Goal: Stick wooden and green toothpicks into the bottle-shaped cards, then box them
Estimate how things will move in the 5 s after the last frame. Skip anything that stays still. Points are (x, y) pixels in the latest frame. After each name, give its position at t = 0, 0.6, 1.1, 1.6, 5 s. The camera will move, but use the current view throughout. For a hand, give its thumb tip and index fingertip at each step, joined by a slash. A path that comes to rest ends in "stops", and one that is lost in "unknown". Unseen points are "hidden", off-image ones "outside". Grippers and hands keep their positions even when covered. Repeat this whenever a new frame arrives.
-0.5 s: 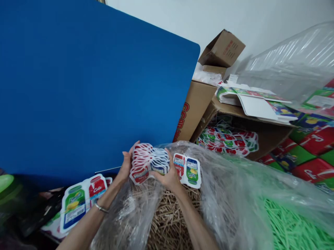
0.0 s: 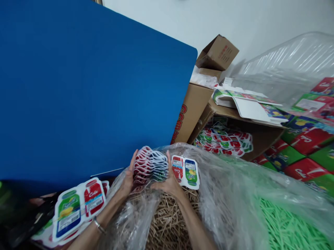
stack of bottle-shaped cards: (150, 166) (151, 165) (183, 143) (181, 158) hidden
right hand: (150, 188)/(165, 153) (151, 177)/(159, 157) (182, 159)/(192, 140) (181, 175)/(189, 149) unknown

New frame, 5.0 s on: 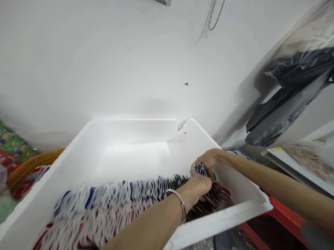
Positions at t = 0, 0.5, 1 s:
right hand: (214, 185)/(196, 178) (209, 179)/(191, 172) (182, 167)/(186, 170)

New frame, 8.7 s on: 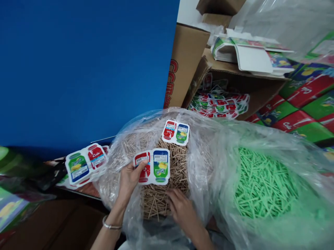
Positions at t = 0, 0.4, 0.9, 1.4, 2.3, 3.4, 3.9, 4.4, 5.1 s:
red and green bottle-shaped card: (152, 167) (146, 161) (149, 164) (149, 168) (146, 171) (175, 187) (183, 185) (161, 189) (174, 215)
bunch of wooden toothpicks: hidden hidden hidden hidden hidden hidden hidden (181, 168) (175, 177)
left hand: (148, 161)/(147, 163) (143, 156)/(141, 158) (144, 159)/(144, 160) (145, 163)/(144, 164) (142, 163)/(142, 164) (173, 169)/(176, 165) (181, 177)/(183, 180) (160, 176)/(163, 184) (174, 208)/(168, 216)
right hand: (171, 198)/(164, 191) (176, 198)/(166, 184) (177, 204)/(166, 194) (174, 202)/(165, 190) (166, 200)/(163, 190) unknown

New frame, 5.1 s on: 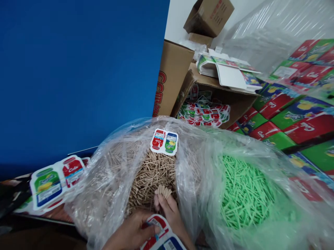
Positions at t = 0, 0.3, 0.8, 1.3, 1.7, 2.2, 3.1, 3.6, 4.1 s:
red and green bottle-shaped card: (162, 236) (142, 212) (133, 192) (130, 189) (139, 197) (141, 201) (153, 210) (158, 227) (157, 226)
bunch of wooden toothpicks: (163, 192) (172, 196) (164, 198) (168, 201) (172, 206) (174, 206) (187, 196) (170, 188) (167, 193)
left hand: (162, 228)/(155, 239) (142, 199)/(137, 210) (132, 188)/(128, 189) (131, 186)/(125, 188) (140, 190)/(136, 191) (141, 192)/(137, 194) (154, 205)/(147, 213) (160, 218)/(157, 216) (159, 217)/(158, 215)
right hand: (160, 195)/(155, 202) (170, 196)/(163, 200) (163, 198)/(159, 205) (166, 200)/(161, 204) (169, 204)/(163, 206) (171, 205)/(164, 205) (180, 195)/(171, 196) (167, 189)/(157, 194) (160, 195)/(151, 196)

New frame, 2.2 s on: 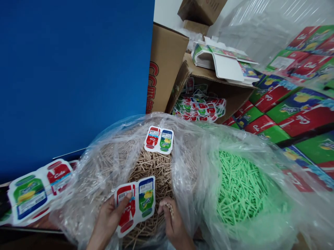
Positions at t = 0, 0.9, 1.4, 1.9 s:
red and green bottle-shaped card: (135, 204) (148, 212) (153, 233) (152, 230)
bunch of wooden toothpicks: (170, 208) (182, 197) (165, 191) (162, 196)
left hand: (135, 196)/(131, 197) (149, 208)/(142, 216) (155, 221)/(152, 219) (154, 220)/(153, 218)
right hand: (167, 206)/(159, 207) (175, 196)/(166, 198) (161, 193)/(152, 198) (154, 199)/(145, 200)

